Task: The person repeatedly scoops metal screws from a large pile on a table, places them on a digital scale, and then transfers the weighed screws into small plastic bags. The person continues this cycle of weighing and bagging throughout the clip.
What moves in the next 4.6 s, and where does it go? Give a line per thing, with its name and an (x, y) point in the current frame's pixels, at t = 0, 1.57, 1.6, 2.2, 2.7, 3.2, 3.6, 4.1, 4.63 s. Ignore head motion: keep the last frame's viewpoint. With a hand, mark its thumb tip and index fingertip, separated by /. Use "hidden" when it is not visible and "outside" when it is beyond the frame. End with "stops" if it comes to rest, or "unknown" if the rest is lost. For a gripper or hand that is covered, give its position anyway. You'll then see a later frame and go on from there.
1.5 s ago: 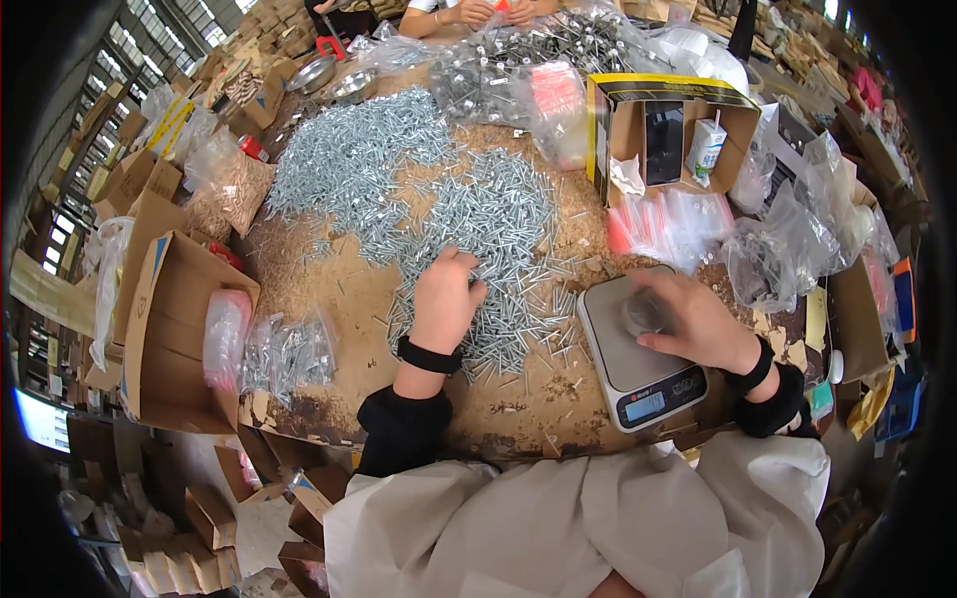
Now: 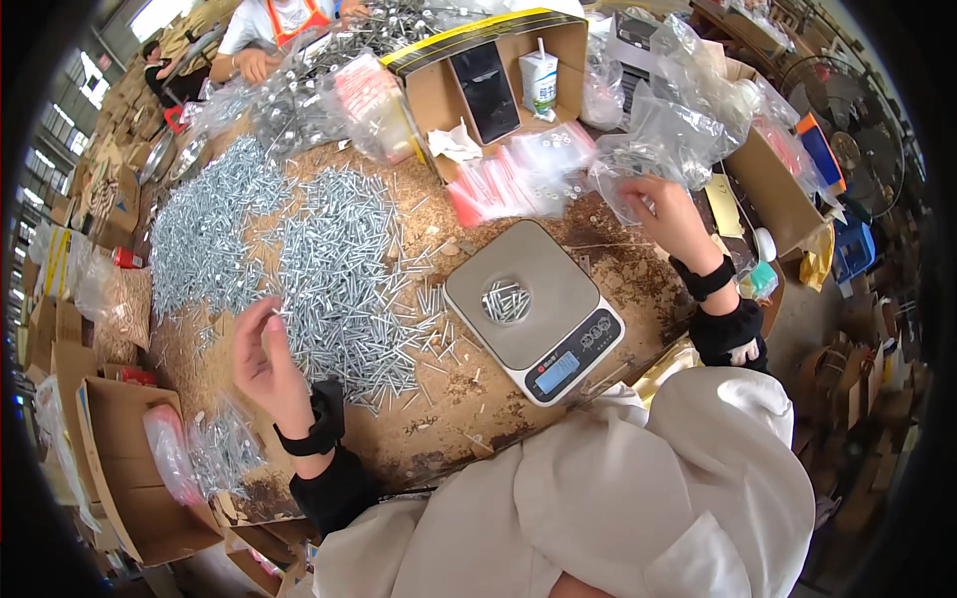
bunch of small metal plates: hidden (640, 195) (639, 196) (611, 229) (530, 279) (499, 290) stops
left hand: (274, 318)/(270, 302) (445, 333)/(443, 305) (444, 333)/(442, 305) unknown
right hand: (631, 200)/(623, 186) (633, 200)/(630, 181) (634, 202)/(630, 182) (613, 242)/(600, 216) (520, 306)/(516, 278) (521, 283)/(544, 261) (619, 192)/(618, 187) (603, 195)/(601, 184) (556, 155)/(568, 155)

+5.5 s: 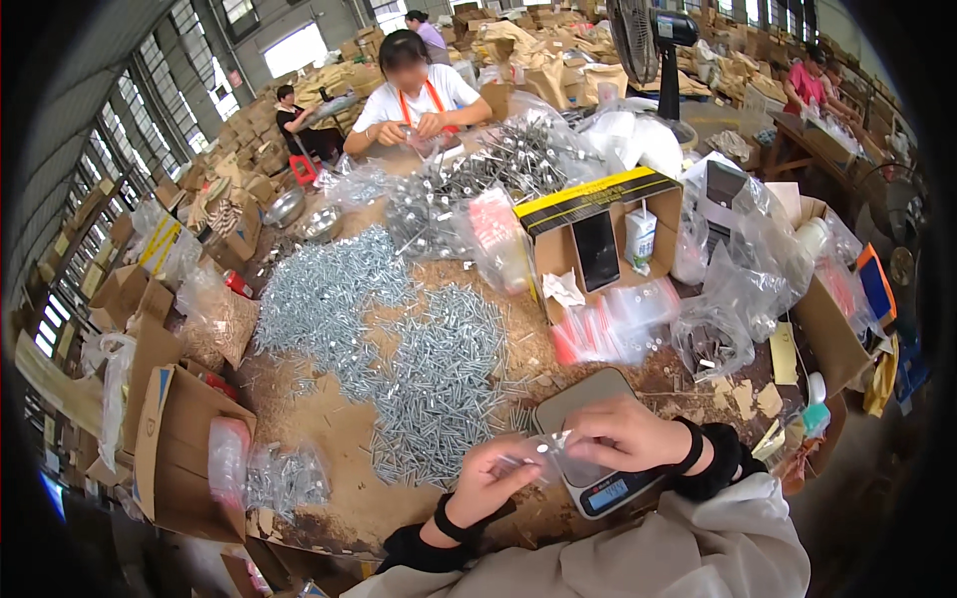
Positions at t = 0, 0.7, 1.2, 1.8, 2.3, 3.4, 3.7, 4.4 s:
small clear plastic cup: (580, 428) (580, 428) (580, 428) (582, 428) hidden (600, 423) (606, 407) (606, 407)
handful of silver screws: (579, 431) (579, 431) (579, 431) (581, 433) hidden (554, 491) (547, 490) (546, 497)
small clear zip bag: (547, 453) (557, 503) (549, 523) (550, 486) (557, 481) (556, 494) (550, 494) (548, 498)
left hand: (535, 473)/(539, 458) (532, 477)/(553, 480) (534, 485)/(557, 462) (575, 506)/(572, 467) (581, 502)/(578, 449) (583, 513)/(580, 471) (578, 508)/(570, 444) (586, 522)/(567, 435)
right hand: (572, 456)/(571, 448) (555, 485)/(545, 475) (562, 514)/(569, 510) (597, 460)/(576, 392) (567, 511)/(553, 437) (608, 443)/(608, 393) (580, 501)/(566, 482) (573, 506)/(571, 492)

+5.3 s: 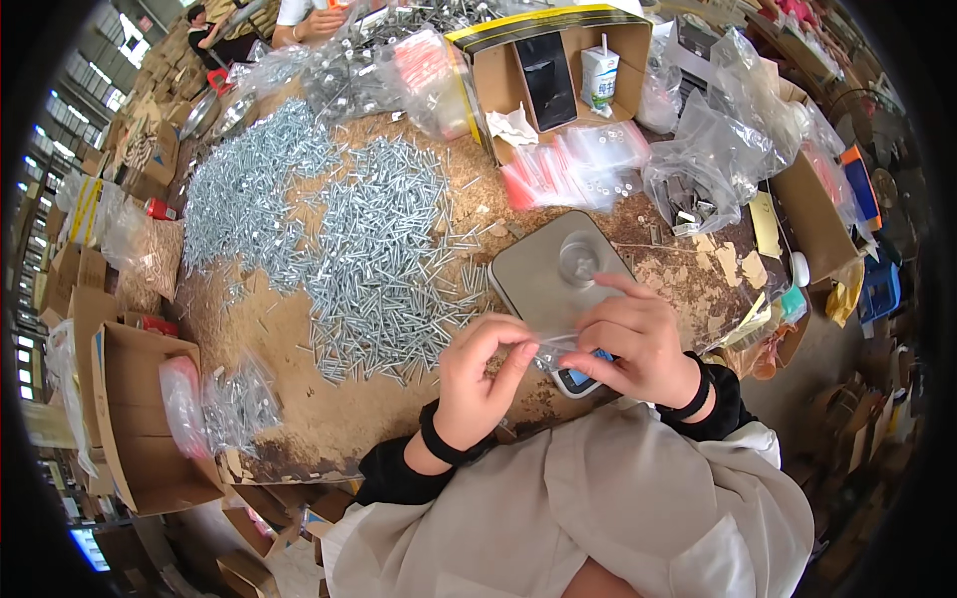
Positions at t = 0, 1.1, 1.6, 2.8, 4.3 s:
small clear plastic cup: (580, 259) (580, 259) (585, 262) (584, 270) (541, 286)
small clear zip bag: (552, 353) (233, 400) (249, 401) stops
handful of silver screws: hidden hidden hidden (398, 281) (537, 286)
left hand: (531, 343)/(528, 339) (234, 387)/(223, 381) (415, 284)/(381, 256) (406, 286)/(397, 267) (367, 280)/(361, 272)
right hand: (565, 363)/(587, 349) (599, 309)/(610, 291) (585, 300)/(564, 224) (604, 299)/(562, 229) (555, 315)/(528, 257)

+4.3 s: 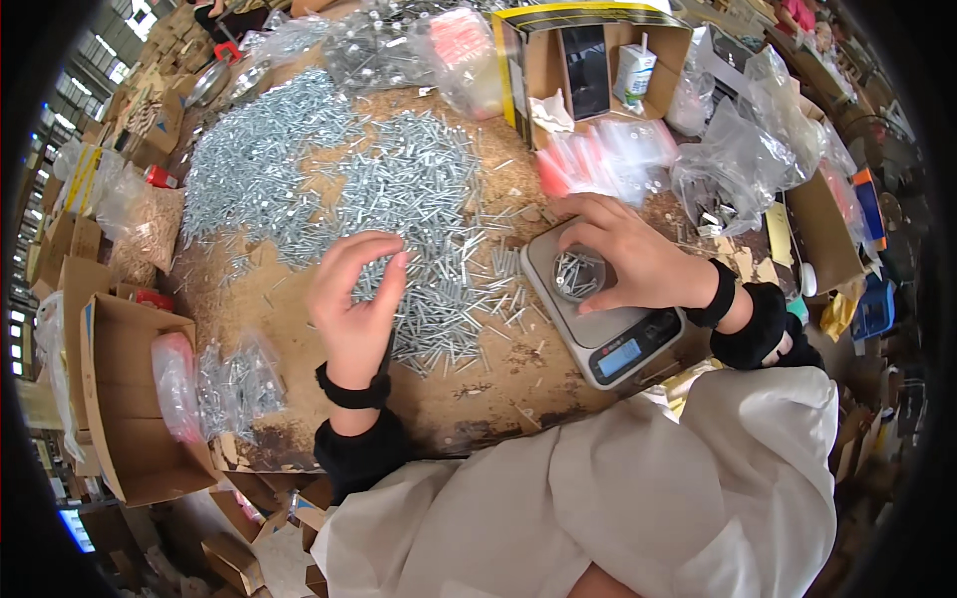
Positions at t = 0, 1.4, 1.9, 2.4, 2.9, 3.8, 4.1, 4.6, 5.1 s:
bunch of small metal plates: hidden (705, 200) (726, 193) (721, 191) (610, 316) (610, 316) (610, 316) hidden hidden
left hand: (398, 255)/(393, 245) (533, 264)/(542, 244) (501, 267)/(506, 259) (511, 274)/(514, 265) (517, 280)/(520, 269) (462, 401)/(446, 397) (461, 411)/(449, 400) (450, 419)/(443, 408) (460, 424)/(449, 412)
right hand: (586, 304)/(566, 243) (702, 203)/(702, 196) (729, 172)/(721, 167) (728, 180)/(726, 170) (630, 250)/(620, 240) (722, 183)/(707, 177) (629, 249)/(611, 250) (610, 344)/(582, 318) (635, 349)/(612, 327)

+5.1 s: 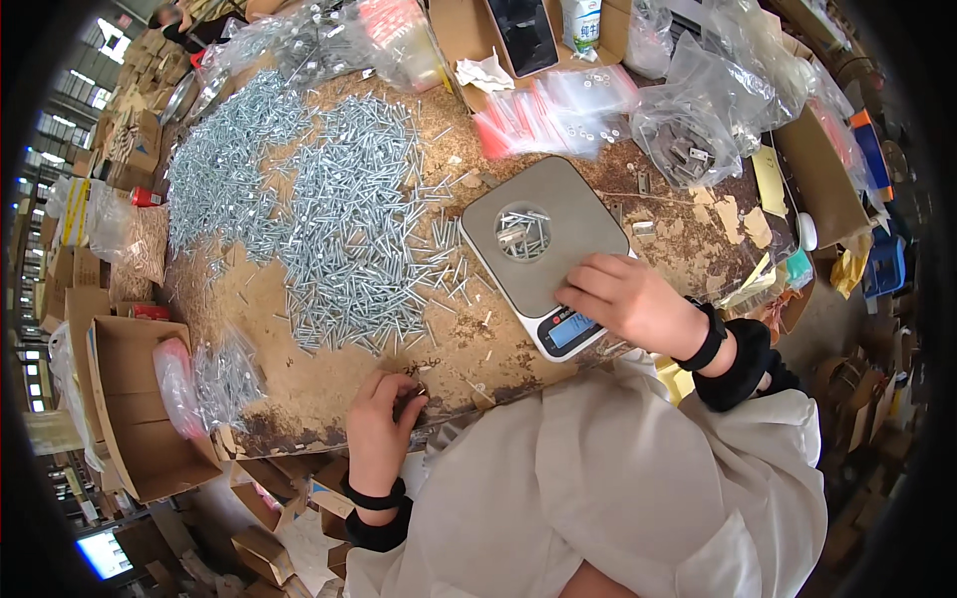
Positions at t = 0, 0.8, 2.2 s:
left hand: (423, 401)/(410, 389) (456, 367)/(452, 346) (562, 105)/(547, 98)
right hand: (595, 316)/(564, 293) (704, 268)/(698, 252) (650, 221)/(644, 200)

